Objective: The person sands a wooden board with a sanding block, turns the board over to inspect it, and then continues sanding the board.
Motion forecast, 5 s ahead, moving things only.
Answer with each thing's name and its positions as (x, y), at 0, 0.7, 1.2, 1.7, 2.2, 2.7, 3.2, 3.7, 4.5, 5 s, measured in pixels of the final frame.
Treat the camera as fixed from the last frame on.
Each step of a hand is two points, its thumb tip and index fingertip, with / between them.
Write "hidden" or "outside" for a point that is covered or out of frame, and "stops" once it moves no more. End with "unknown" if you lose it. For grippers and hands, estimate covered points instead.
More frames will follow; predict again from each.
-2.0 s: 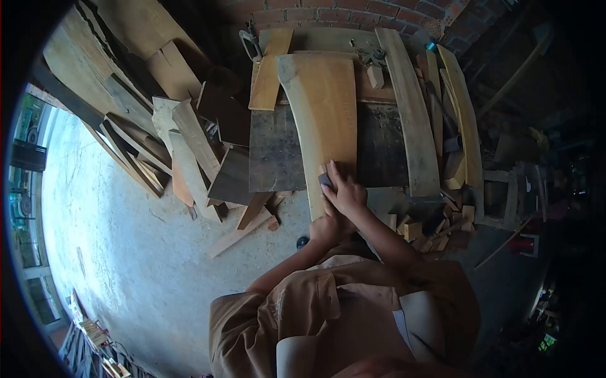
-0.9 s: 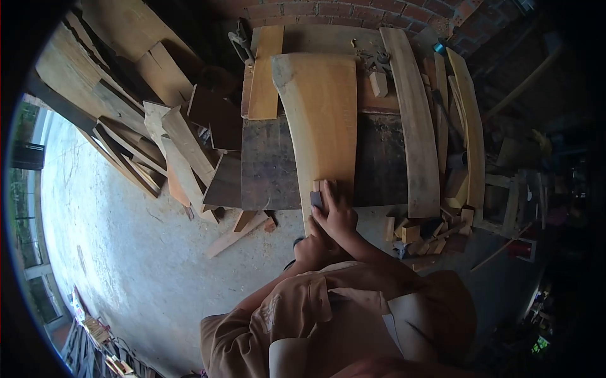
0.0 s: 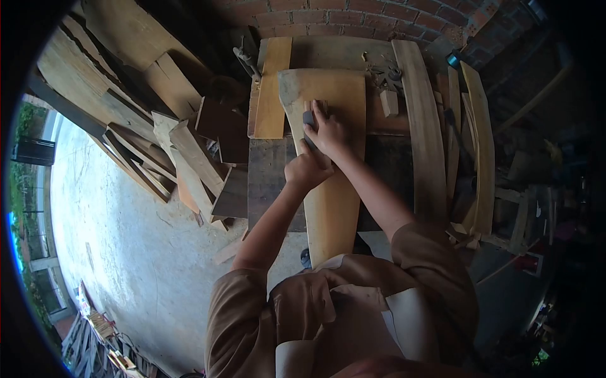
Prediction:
wooden sanding block with gray sandpaper: (314, 126) (300, 150) (299, 123) (320, 199) (310, 76) (333, 218) (331, 65) (342, 224) (353, 73) (354, 215)
left hand: (336, 168)/(297, 142) (330, 195)/(288, 167) (320, 162)/(284, 142) (342, 243)/(306, 217) (327, 114)/(296, 97) (348, 263)/(313, 233) (351, 98)/(320, 85) (351, 267)/(320, 238) (369, 108)/(338, 93) (361, 262)/(334, 230)
right hand: (305, 128)/(315, 101) (293, 155)/(297, 126) (290, 126)/(298, 99) (313, 204)/(319, 177) (299, 79)/(309, 59) (327, 225)/(339, 199) (324, 64)/(333, 48) (336, 231)/(352, 205) (345, 72)/(357, 56) (347, 220)/(367, 194)

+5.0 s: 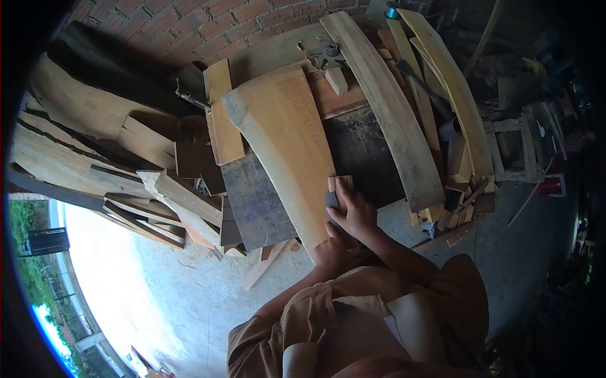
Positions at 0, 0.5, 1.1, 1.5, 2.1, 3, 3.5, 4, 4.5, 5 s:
wooden sanding block with gray sandpaper: (337, 204) (286, 59) (331, 221) (283, 108) (309, 190) (260, 97) (320, 241) (231, 126) (285, 199) (270, 167)
left hand: (362, 249)/(324, 225) (310, 85)/(279, 82) (357, 262)/(318, 242) (319, 139)/(283, 135) (341, 225)/(310, 221) (291, 120)/(259, 125) (355, 274)/(315, 263) (268, 141)/(241, 152) (323, 227)/(294, 229) (309, 194)/(279, 198)
right hand: (330, 212)/(341, 179) (278, 63)/(285, 43) (324, 231)/(331, 200) (278, 113)/(280, 86) (305, 199)/(306, 166) (254, 105)/(257, 79) (316, 253)/(312, 223) (226, 132)/(220, 106) (282, 207)/(275, 177) (267, 175)/(260, 146)

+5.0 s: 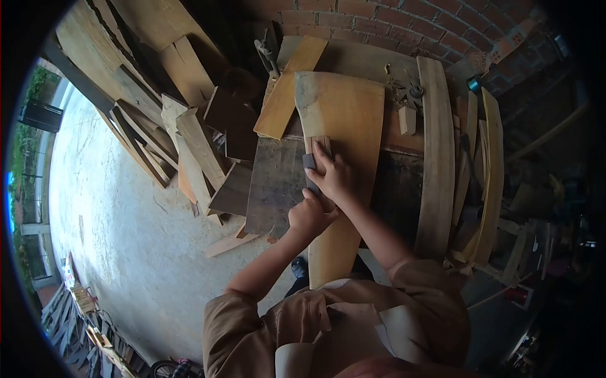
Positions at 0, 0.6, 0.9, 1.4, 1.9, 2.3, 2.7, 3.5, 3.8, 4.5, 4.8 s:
wooden sanding block with gray sandpaper: (315, 167) (324, 153) (332, 254) (320, 85) (329, 214) (333, 225) (345, 80) (335, 241) (355, 108) (343, 262) (353, 228)
left hand: (339, 211)/(308, 200) (341, 199)/(311, 184) (339, 293)/(313, 274) (337, 124)/(306, 112) (340, 260)/(317, 243) (341, 271)/(318, 253) (358, 119)/(333, 104) (344, 285)/(318, 267) (369, 151)/(342, 136) (344, 294)/(322, 280) (354, 272)/(334, 255)
right hand: (309, 173)/(317, 143) (315, 157)/(329, 128) (323, 260)/(340, 237) (313, 87)/(321, 66) (324, 221)/(337, 193) (327, 230)/(344, 203) (340, 80)/(350, 63) (327, 251)/(346, 222) (346, 112)/(363, 89) (332, 267)/(357, 243) (344, 236)/(365, 209)

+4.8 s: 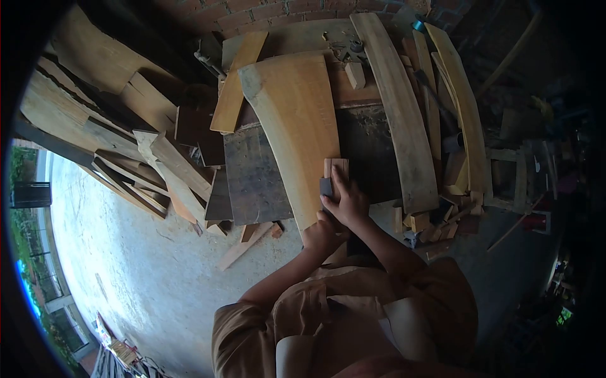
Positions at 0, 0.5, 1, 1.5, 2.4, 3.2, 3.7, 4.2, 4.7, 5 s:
wooden sanding block with gray sandpaper: (331, 189) (311, 47) (339, 215) (327, 129) (329, 222) (295, 73) (311, 218) (270, 78) (301, 190) (304, 213)
left hand: (348, 233)/(323, 221) (332, 68)/(301, 68) (355, 253)/(326, 241) (344, 169)/(319, 161) (346, 261)/(322, 255) (319, 104)/(288, 101) (334, 258)/(308, 252) (297, 102)/(270, 108) (329, 226)/(302, 225) (333, 250)/(305, 245)
right hand: (325, 200)/(336, 167) (303, 52)/(312, 32) (330, 224)/(344, 193) (319, 136)/(328, 107) (322, 235)/(331, 203) (290, 78)/(298, 54) (308, 232)/(309, 198) (265, 84)/(269, 58) (292, 204)/(294, 167) (295, 224)/(295, 189)

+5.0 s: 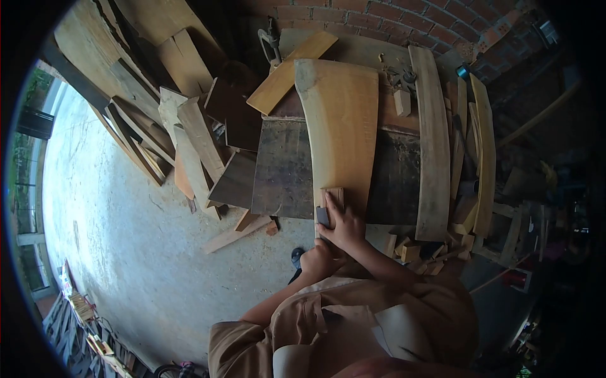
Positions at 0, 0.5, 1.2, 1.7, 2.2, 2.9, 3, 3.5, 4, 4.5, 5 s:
wooden sanding block with gray sandpaper: (329, 217) (297, 61) (330, 220) (305, 63) (333, 195) (363, 239) (361, 234) (380, 124) (371, 198) (375, 160) (379, 131)
wide tapered wooden board: (342, 144) (342, 144) (342, 144) (342, 144) (342, 144) (334, 157) stops
left hand: (345, 260)/(319, 249) (326, 84)/(299, 91) (345, 260)/(319, 251) (330, 90)/(303, 96) (346, 233)/(322, 226) (333, 166)/(318, 151) (344, 157)/(328, 136) (340, 154)/(323, 132) stops
right hand: (318, 226)/(328, 193) (289, 68)/(291, 45) (321, 227)/(330, 195) (295, 68)/(302, 44) (324, 202)/(336, 170) (354, 241)/(378, 217) (353, 239)/(377, 216) (374, 122)/(392, 104) (365, 201)/(385, 177) (372, 153)/(390, 137) (374, 126)/(389, 107)

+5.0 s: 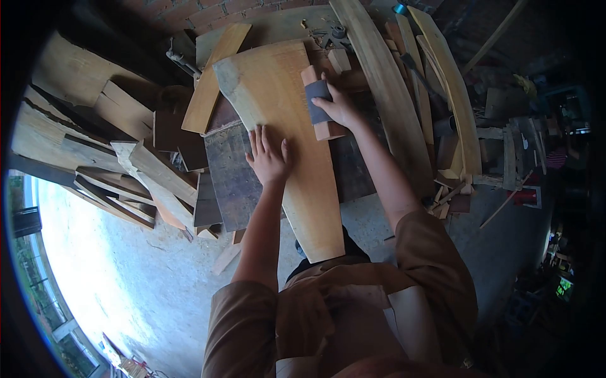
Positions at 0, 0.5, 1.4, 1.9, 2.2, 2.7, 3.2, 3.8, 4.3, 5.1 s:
wooden sanding block with gray sandpaper: (321, 102) (332, 169) (335, 174) (308, 69) (308, 61) (331, 200) (300, 55) (333, 150) (336, 196) (312, 82)
right hand: (313, 100)/(324, 73) (326, 172)/(337, 138) (327, 174)/(338, 139) (297, 64)/(307, 39) (298, 58)/(310, 34) (324, 203)/(330, 170) (289, 50)/(296, 28) (328, 153)/(339, 119) (328, 202)/(337, 169) (304, 82)/(312, 54)

